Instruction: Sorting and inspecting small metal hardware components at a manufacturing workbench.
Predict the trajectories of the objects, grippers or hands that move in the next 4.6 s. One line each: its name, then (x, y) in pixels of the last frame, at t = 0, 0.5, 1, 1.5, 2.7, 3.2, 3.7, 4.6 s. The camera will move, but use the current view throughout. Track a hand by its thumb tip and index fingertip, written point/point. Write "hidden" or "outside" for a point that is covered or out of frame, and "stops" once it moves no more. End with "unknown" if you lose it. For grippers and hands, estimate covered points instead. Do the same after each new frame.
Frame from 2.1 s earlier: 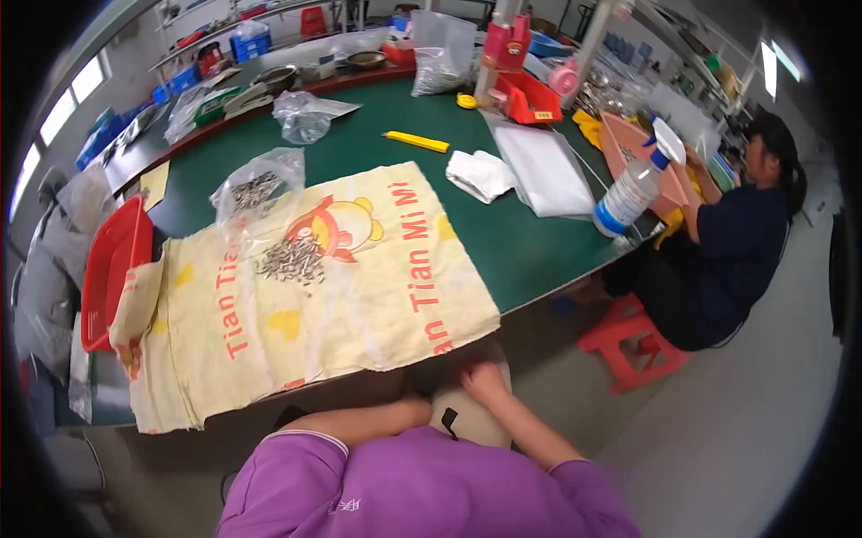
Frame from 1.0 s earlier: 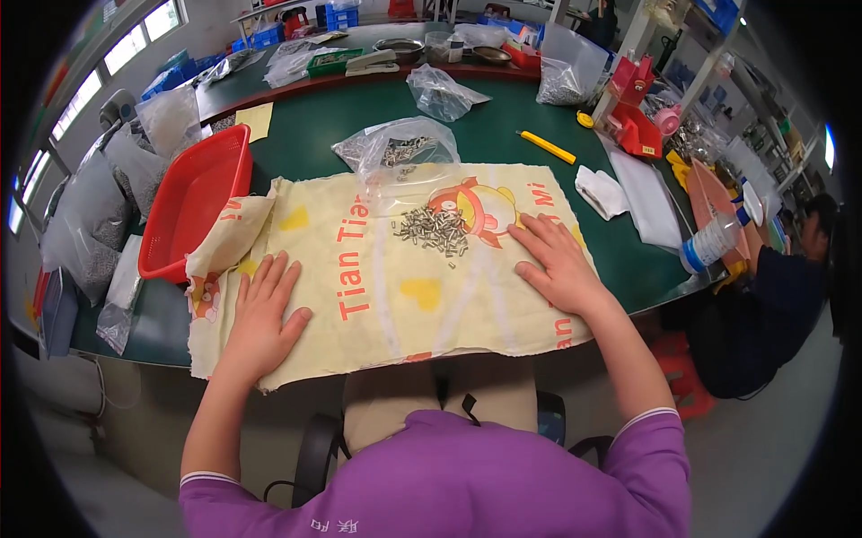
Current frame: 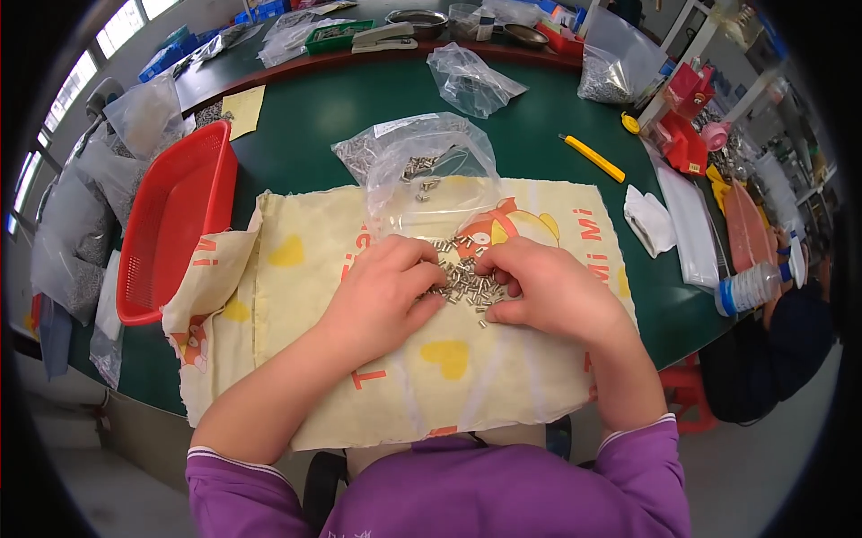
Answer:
small bunch of metal sleeves: hidden hidden hidden (448, 310) (439, 329) (437, 329) (430, 334) (425, 338)
left hand: (436, 305)/(442, 280) (419, 294)/(420, 281) (425, 306)/(432, 295) (421, 309)/(430, 301) (422, 319)/(426, 314) (424, 323)/(429, 313) (409, 324)/(415, 321) (397, 338)/(395, 333)
right hand: (497, 301)/(487, 276) (494, 320)/(490, 299) (471, 297)/(469, 286) (470, 311)/(469, 302) (462, 330)/(464, 324) (461, 333)/(461, 327) (460, 336)/(458, 325) (454, 342)/(451, 333)

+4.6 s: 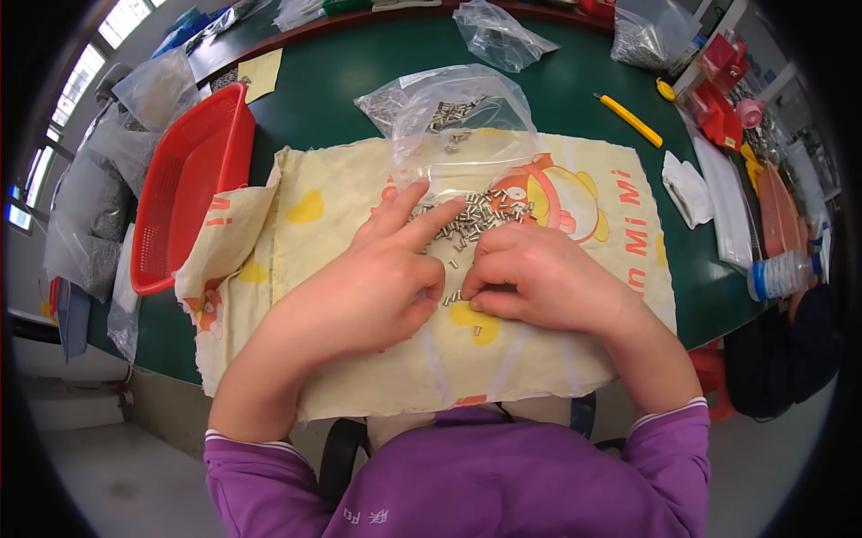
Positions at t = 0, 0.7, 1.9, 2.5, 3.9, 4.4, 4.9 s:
left hand: (423, 298)/(421, 294) (439, 293)/(440, 281) (433, 309)/(442, 257) (435, 313)/(445, 255) (439, 317)/(449, 255) (438, 321)/(460, 267) (442, 322)/(457, 270)
right hand: (483, 304)/(480, 295) (490, 288)/(484, 276) (465, 306)/(466, 287) (465, 306)/(467, 291) (477, 305)/(474, 292) (500, 258)/(492, 254) (493, 250)/(489, 247)

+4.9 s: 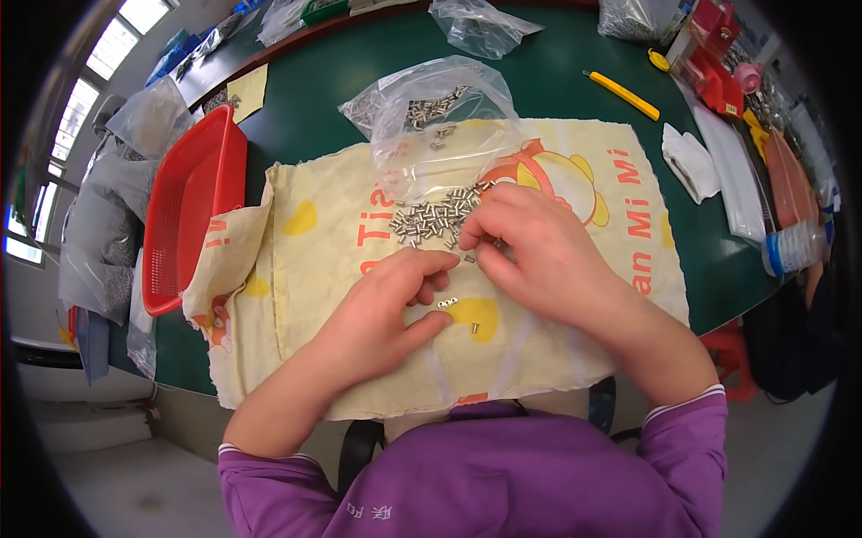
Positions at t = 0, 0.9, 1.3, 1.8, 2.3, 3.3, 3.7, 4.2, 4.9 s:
small bunch of metal sleeves: (447, 303) (425, 275) (414, 261) (431, 283) (446, 302) (451, 305) (412, 283) (354, 250) (343, 223)
left hand: (441, 320)/(451, 268) (440, 307)/(450, 294) (397, 260)/(401, 236) (434, 303)/(455, 258) (432, 315)/(446, 238) (440, 321)/(455, 245) (440, 311)/(455, 301) (336, 248)/(373, 179) (331, 222)/(349, 171)
right hand: (485, 244)/(481, 241) (483, 238)/(474, 236) (486, 240)/(479, 237) (481, 242)/(476, 235) (484, 291)/(485, 285) (479, 298)/(484, 292) (491, 218)/(498, 212) stops

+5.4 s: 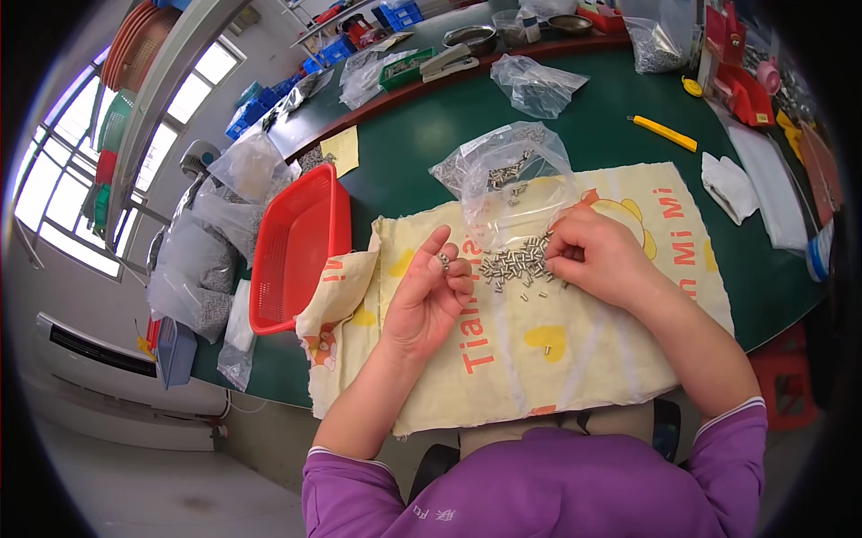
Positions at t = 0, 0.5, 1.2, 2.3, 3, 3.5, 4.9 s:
small bunch of metal sleeves: (444, 264) (449, 268) (459, 258) (461, 247) (411, 287) (413, 273) hidden
left hand: (435, 261)/(444, 225) (439, 267)/(444, 232) (453, 254)/(457, 238) (450, 246)/(462, 232) (401, 291)/(403, 280) (409, 272)/(411, 258) (556, 179)/(567, 180)
right hand: (554, 264)/(559, 258) (546, 275)/(547, 265) (470, 271)/(473, 257) (660, 207)/(656, 200) (655, 211)/(651, 202) (650, 199)/(645, 194) unknown

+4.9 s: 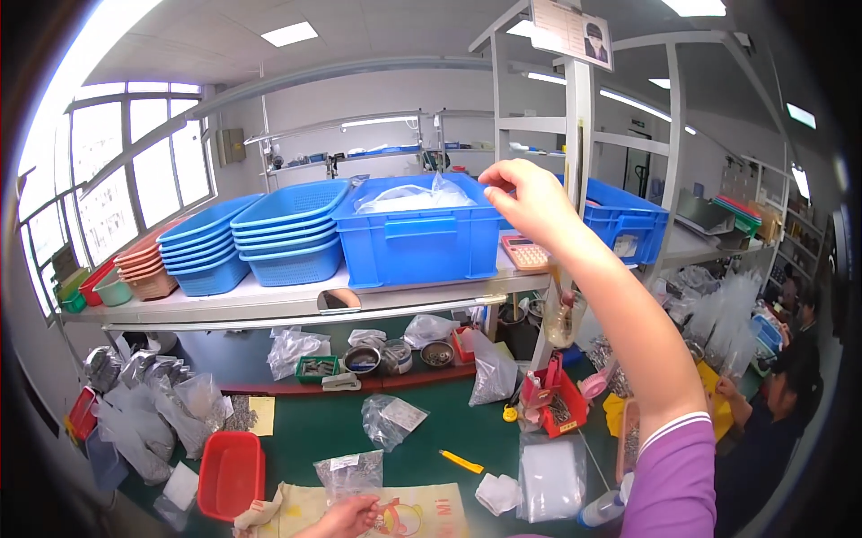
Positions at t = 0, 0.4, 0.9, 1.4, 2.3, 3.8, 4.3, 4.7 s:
empty clear zip bag: hidden hidden (401, 195) (397, 176) (273, 498) (287, 537) stops
left hand: (369, 500)/(375, 501) outside (365, 532)/(371, 537) (385, 531)/(392, 533) (262, 500)/(270, 508) (295, 511)/(304, 495) outside/(348, 521) outside/(369, 521)
right hand: (487, 193)/(484, 182) (438, 196)/(437, 197) (425, 189)/(424, 189) (418, 181)/(415, 160) (396, 526)/(386, 509) (390, 514)/(381, 510) (384, 525)/(383, 523) (385, 537)/(384, 534)

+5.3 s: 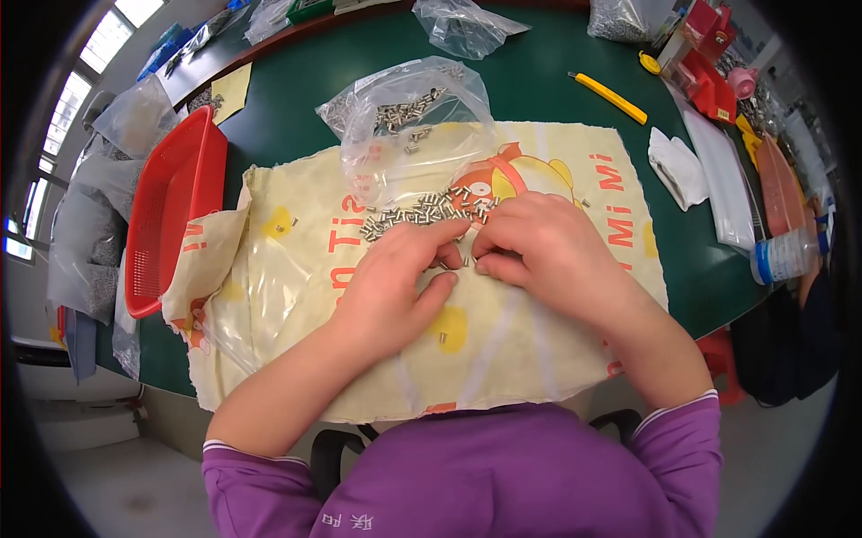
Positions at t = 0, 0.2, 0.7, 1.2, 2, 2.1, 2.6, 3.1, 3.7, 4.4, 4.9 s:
small bunch of metal sleeves: (465, 264) (465, 264) (453, 260) (468, 258) (469, 268) (471, 269) (470, 271) (455, 256) (434, 236) stops
left hand: (443, 275)/(465, 225) (428, 270)/(456, 218) (419, 266)/(451, 213) (439, 265)/(456, 212) (451, 278)/(461, 212) (448, 278)/(461, 212) (451, 276)/(466, 214) (461, 286)/(488, 261) (420, 230)/(431, 199) (417, 219)/(429, 214) (420, 232)/(423, 217)
right hand: (489, 266)/(491, 254) (495, 259)/(497, 252) (486, 264)/(481, 258) (492, 250)/(491, 242) (493, 267)/(492, 259) (494, 268)/(491, 259) (490, 271)/(492, 262) (509, 219)/(508, 211) (500, 221)/(502, 212) (500, 226)/(501, 221) (497, 228)/(498, 223)

